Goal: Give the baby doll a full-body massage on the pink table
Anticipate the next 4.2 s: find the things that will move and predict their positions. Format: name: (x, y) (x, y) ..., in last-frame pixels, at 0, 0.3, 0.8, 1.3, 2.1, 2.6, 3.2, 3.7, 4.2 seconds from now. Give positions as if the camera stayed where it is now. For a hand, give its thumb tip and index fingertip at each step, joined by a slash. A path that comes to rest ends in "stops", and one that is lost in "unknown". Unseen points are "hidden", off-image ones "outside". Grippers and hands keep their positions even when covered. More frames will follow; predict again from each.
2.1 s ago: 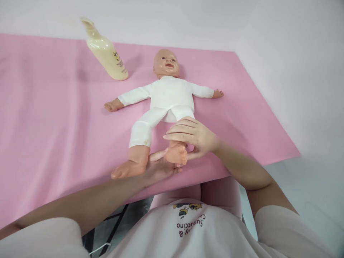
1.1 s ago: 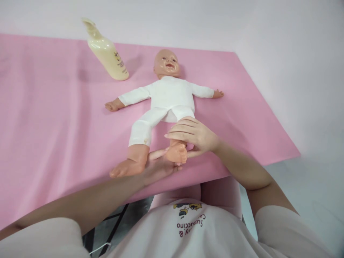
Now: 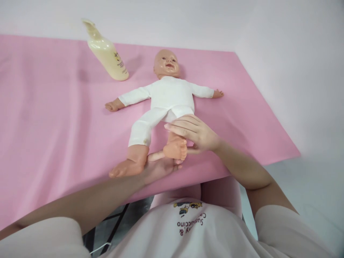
right hand: (176, 151)/(164, 131) (176, 148)/(163, 127) (175, 146)/(167, 126) (176, 144)/(169, 128) (177, 145)/(168, 125) (177, 153)/(166, 133) (176, 161)/(166, 142) (175, 164)/(165, 144) (172, 165)/(165, 147)

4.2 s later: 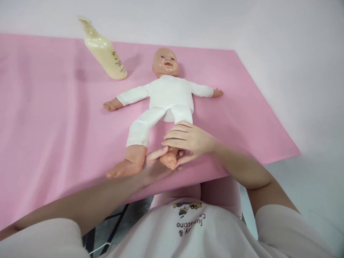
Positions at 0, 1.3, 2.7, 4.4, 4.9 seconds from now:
left hand: (169, 146)/(181, 149) (172, 147)/(182, 148) (172, 156)/(178, 152) (175, 144)/(182, 150) (175, 143)/(185, 152)
right hand: (171, 165)/(164, 147) (173, 167)/(164, 146) (172, 143)/(168, 141) (182, 119)/(183, 107) (178, 122)/(183, 107)

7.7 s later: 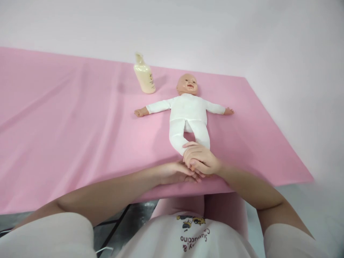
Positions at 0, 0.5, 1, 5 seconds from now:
left hand: (192, 176)/(201, 176) (189, 163)/(204, 159) (190, 153)/(206, 159) unknown
right hand: (186, 168)/(188, 171) (187, 178)/(177, 160) (184, 177)/(173, 154) (183, 177)/(172, 161)

